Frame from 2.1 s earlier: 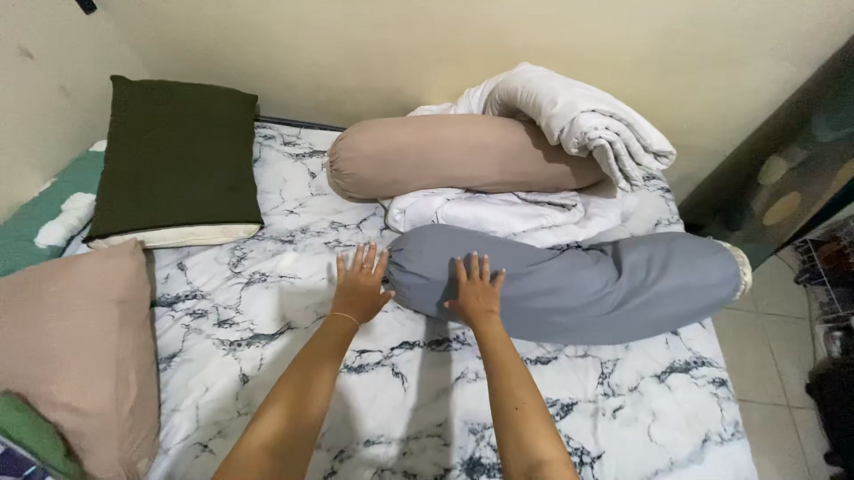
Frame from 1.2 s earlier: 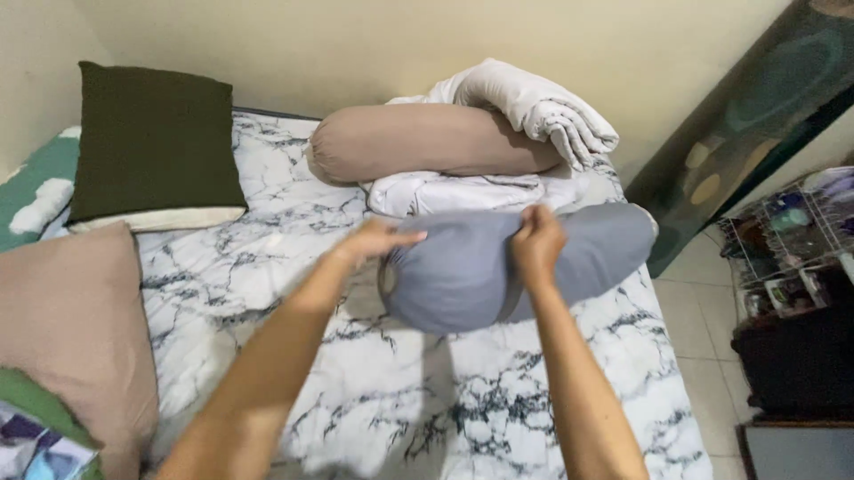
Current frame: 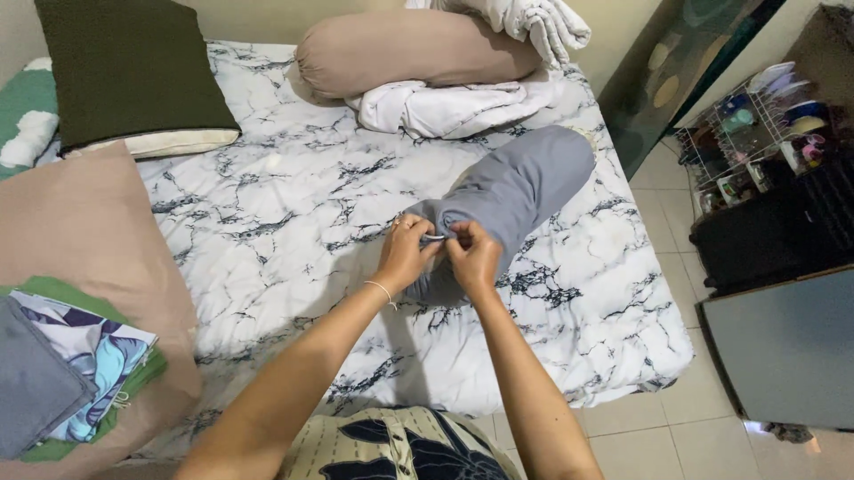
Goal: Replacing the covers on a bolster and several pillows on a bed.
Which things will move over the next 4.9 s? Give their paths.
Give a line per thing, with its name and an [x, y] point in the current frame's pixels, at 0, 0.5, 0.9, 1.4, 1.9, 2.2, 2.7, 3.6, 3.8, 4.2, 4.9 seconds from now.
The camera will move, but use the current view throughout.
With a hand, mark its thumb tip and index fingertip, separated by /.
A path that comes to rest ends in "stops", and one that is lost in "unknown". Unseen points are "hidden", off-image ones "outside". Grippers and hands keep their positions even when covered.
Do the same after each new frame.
bolster in a grey-blue cover: [500, 207] [504, 206] [506, 210] [511, 199] [522, 202] [515, 201] [515, 199] [511, 205] [506, 203] [515, 204] [526, 213]
left hand: [440, 244]/[432, 232] [435, 232]/[434, 218] [437, 236]/[433, 233] [443, 218]/[439, 217] [466, 214]/[464, 219] [421, 178]/[402, 166] [468, 230]/[466, 227] [459, 243]/[453, 236] [456, 248]/[451, 241] [448, 235]/[448, 232] [464, 214]/[473, 211]
right hand: [452, 236]/[453, 229] [447, 240]/[449, 231] [440, 245]/[442, 237] [450, 252]/[458, 249] [484, 234]/[487, 232] [484, 231]/[484, 231] [478, 236]/[477, 235] [465, 245]/[467, 243] [457, 248]/[463, 246] [463, 238]/[465, 225] [469, 270]/[474, 268]

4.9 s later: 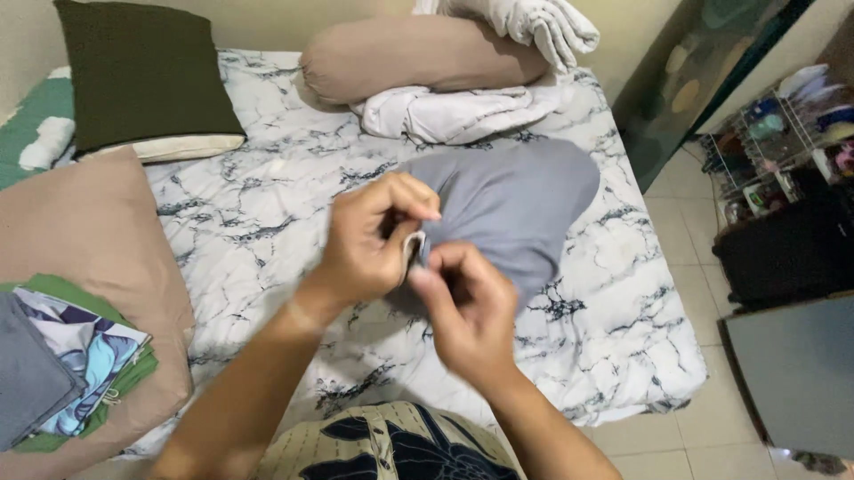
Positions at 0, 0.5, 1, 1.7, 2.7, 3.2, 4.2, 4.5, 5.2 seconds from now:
bolster in a grey-blue cover: [494, 220] [395, 296] [398, 305] [399, 307] [398, 300] stops
left hand: [416, 219]/[421, 215] [399, 238]/[392, 236] [413, 245]/[413, 243] [421, 247]/[418, 246] [426, 268]/[426, 263] [428, 274]/[426, 270] [426, 265]/[422, 261] stops
right hand: [420, 275]/[426, 273] [411, 249]/[411, 254] [419, 247]/[422, 247] [425, 258]/[429, 260] [434, 267]/[437, 268] stops

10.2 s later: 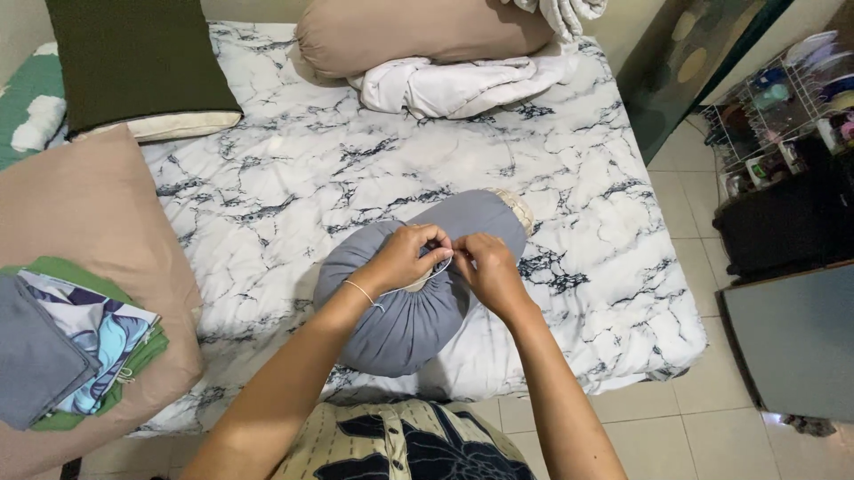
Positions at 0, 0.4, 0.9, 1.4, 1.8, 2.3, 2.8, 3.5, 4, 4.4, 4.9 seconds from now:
right hand: [455, 254]/[457, 248] [467, 245]/[463, 250] [453, 265]/[451, 249] [469, 237]/[465, 239] [457, 248]/[455, 238] [456, 250]/[455, 250] [454, 252]/[451, 253] [453, 253]/[450, 255] [464, 255]/[461, 260] [471, 245]/[462, 250] [515, 232]/[507, 237]

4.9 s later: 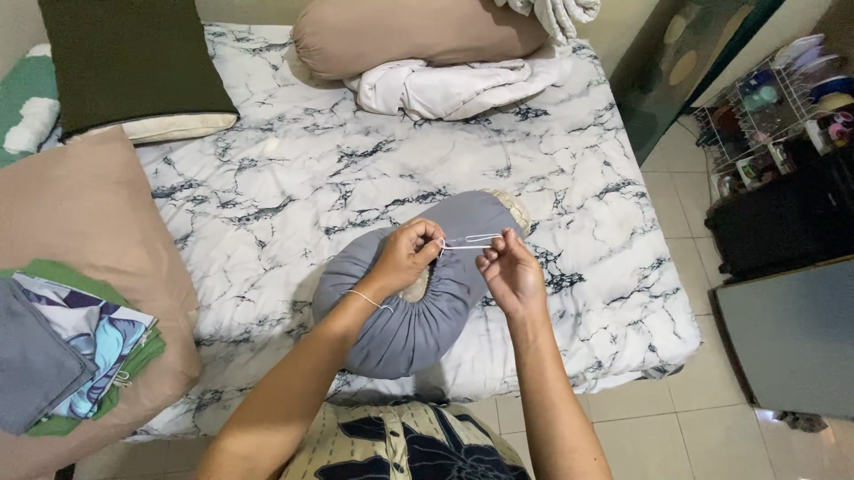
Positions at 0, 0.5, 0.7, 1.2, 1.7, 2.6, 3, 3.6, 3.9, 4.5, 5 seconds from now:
bolster in a grey-blue cover: [415, 285] [416, 285] [415, 286] [410, 284] [408, 282] [394, 273] [393, 270] [411, 294] [418, 296] [414, 295] [418, 282]
left hand: [439, 242]/[438, 244] [436, 235]/[437, 242] [437, 235]/[441, 241] [434, 268]/[441, 234] [324, 230]/[334, 215] [298, 169]/[295, 167] [287, 168]/[289, 163] [361, 225]/[369, 234] [362, 235]/[371, 243] [348, 226]/[352, 232] [346, 242]/[353, 229]
right hand: [513, 232]/[505, 237] [503, 237]/[495, 239] [431, 266]/[461, 239] [490, 244]/[494, 220] [510, 235]/[515, 219] [382, 299]/[394, 299] [394, 332]/[423, 333] [431, 315]/[408, 247] [440, 263]/[435, 263] [436, 313]/[436, 316] [447, 266]/[433, 263]

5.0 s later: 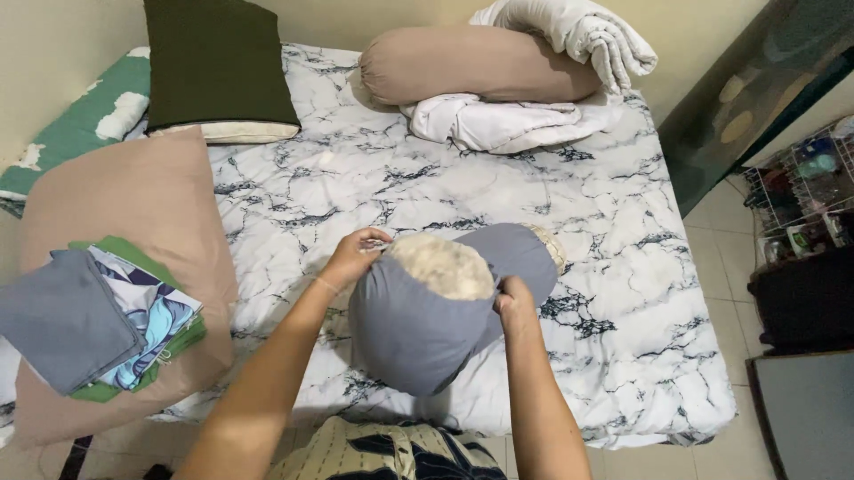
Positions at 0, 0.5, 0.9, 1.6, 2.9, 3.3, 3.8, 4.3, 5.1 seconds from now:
bolster in a grey-blue cover: [443, 301] [449, 305] [445, 295] [449, 292] [451, 291] [451, 286] [470, 233] [464, 274] [454, 286]
left hand: [381, 253]/[389, 241] [400, 314]/[407, 279] [391, 261]/[394, 257] [398, 249]/[403, 247] [430, 286]/[432, 282] [418, 295]/[408, 269] [376, 196]/[365, 182] [396, 188]/[395, 172] [426, 251]/[453, 224]
right hand: [473, 290]/[460, 285] [486, 273]/[471, 268] [484, 288]/[491, 247] [417, 325]/[419, 321] [443, 265]/[456, 206] [462, 240]/[462, 211] [487, 193]/[485, 165] [408, 307]/[407, 304] [459, 230]/[473, 220]

